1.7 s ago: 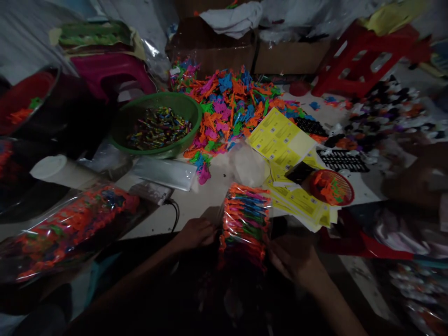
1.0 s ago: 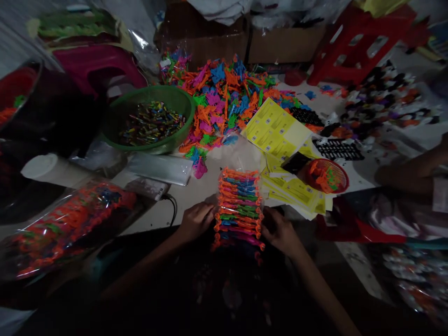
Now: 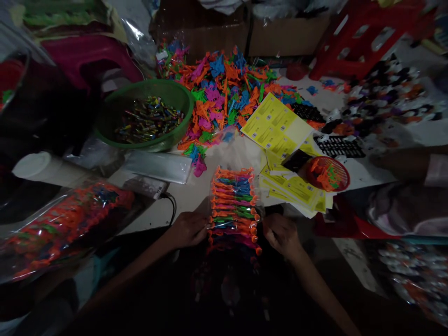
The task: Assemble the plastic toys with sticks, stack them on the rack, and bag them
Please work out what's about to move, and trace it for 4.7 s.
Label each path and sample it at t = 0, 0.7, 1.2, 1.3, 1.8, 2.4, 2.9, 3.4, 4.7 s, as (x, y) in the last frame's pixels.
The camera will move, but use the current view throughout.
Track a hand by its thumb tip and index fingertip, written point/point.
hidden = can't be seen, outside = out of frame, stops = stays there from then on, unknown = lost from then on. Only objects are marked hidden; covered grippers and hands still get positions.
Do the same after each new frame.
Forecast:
clear bag of stacked colorful toys: (234, 209) (240, 206) (243, 211) (243, 209) (244, 182) (244, 183) (237, 175) (237, 173) (233, 169)
left hand: (208, 226)/(205, 230) (212, 238)/(206, 242) (212, 252)/(201, 257) (213, 246)/(203, 253) (217, 208)/(213, 217) (216, 210)/(215, 218) (212, 217)/(211, 220) (233, 204)/(218, 185) unknown
right hand: (264, 224)/(262, 229) (266, 239)/(265, 244) (273, 260)/(278, 274) (271, 249)/(274, 260) (270, 211)/(268, 212) (264, 234)/(259, 230) (230, 219)/(225, 209) (266, 202)/(263, 203) (225, 208)/(221, 200)

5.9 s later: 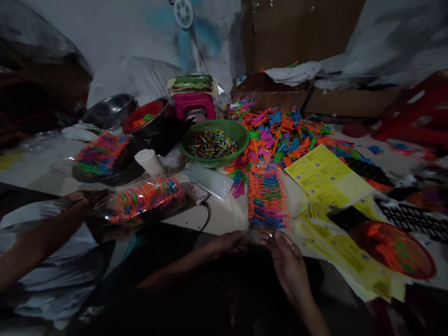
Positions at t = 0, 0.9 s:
left hand: (245, 228)/(247, 242) (261, 232)/(248, 230)
right hand: (275, 232)/(267, 233) (246, 251)/(239, 258)

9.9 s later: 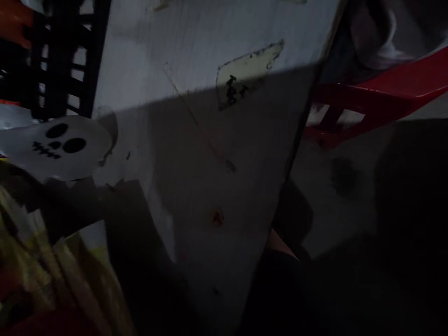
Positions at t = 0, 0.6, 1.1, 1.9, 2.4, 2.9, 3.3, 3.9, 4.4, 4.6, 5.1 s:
bunch of small colorful sticks: hidden (315, 266) hidden outside outside outside outside hidden outside hidden outside

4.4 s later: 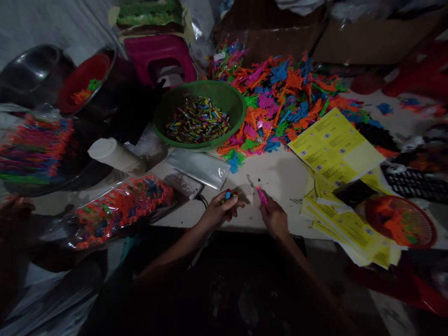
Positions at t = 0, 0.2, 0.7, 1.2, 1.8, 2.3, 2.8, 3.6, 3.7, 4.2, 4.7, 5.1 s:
bunch of small colorful sticks: (227, 196) (231, 197) (238, 203) (227, 190) (239, 189) (238, 195) (248, 204) hidden hidden hidden hidden hidden
pink plastic toy: (262, 198) (266, 191) (256, 193) (312, 181) stops
blue plastic toy: (234, 163) (234, 163) (234, 163) (234, 163) (251, 193) (256, 192) (265, 202) (290, 181) stops
green plastic toy: hidden hidden hidden hidden (243, 167) (243, 167) (243, 167) (243, 167) (243, 167) (254, 214) (251, 219) (343, 219)
left hand: (238, 196)/(239, 194) (244, 200)/(242, 195) (247, 205)/(247, 202) (239, 190)/(238, 188) (249, 188)/(246, 191) (246, 196)/(246, 202) (254, 204)/(254, 206) (238, 184)/(236, 183) (239, 186)/(238, 186) (254, 208)/(250, 211) (259, 217)/(255, 216) (362, 212)/(351, 213)
right hand: (263, 202)/(261, 197) (266, 194)/(257, 202) (253, 198)/(247, 200) (266, 169)/(266, 171) (253, 189)/(255, 193) (256, 188)/(251, 192) (263, 195)/(258, 197) (287, 172)/(283, 168) (264, 167)/(259, 161) (256, 212)/(251, 209) (400, 234)/(395, 233) (393, 232)/(390, 233)

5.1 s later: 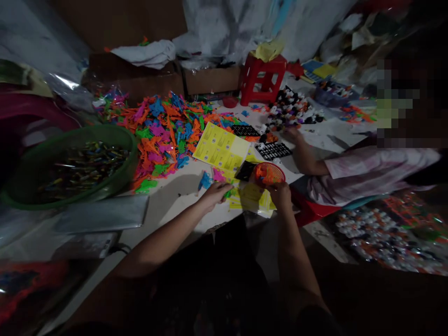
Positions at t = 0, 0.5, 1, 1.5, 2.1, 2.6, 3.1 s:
green plastic toy: (227, 195) (238, 189) (247, 184) stops
orange plastic toy: (266, 177) (258, 190) (199, 228) (193, 235) (194, 237) (193, 219) (204, 205)
left hand: (234, 184)/(233, 188) (264, 181)/(264, 179) (205, 212)/(206, 212) (197, 219)/(196, 219) (201, 220)/(198, 222) (192, 207)/(191, 209) (176, 203)/(179, 201)
right hand: (265, 186)/(267, 187) (260, 200)/(259, 200) (212, 205)/(214, 202) (202, 214)/(203, 209) (209, 217)/(206, 218) (209, 208)/(209, 201) (197, 205)/(198, 210)

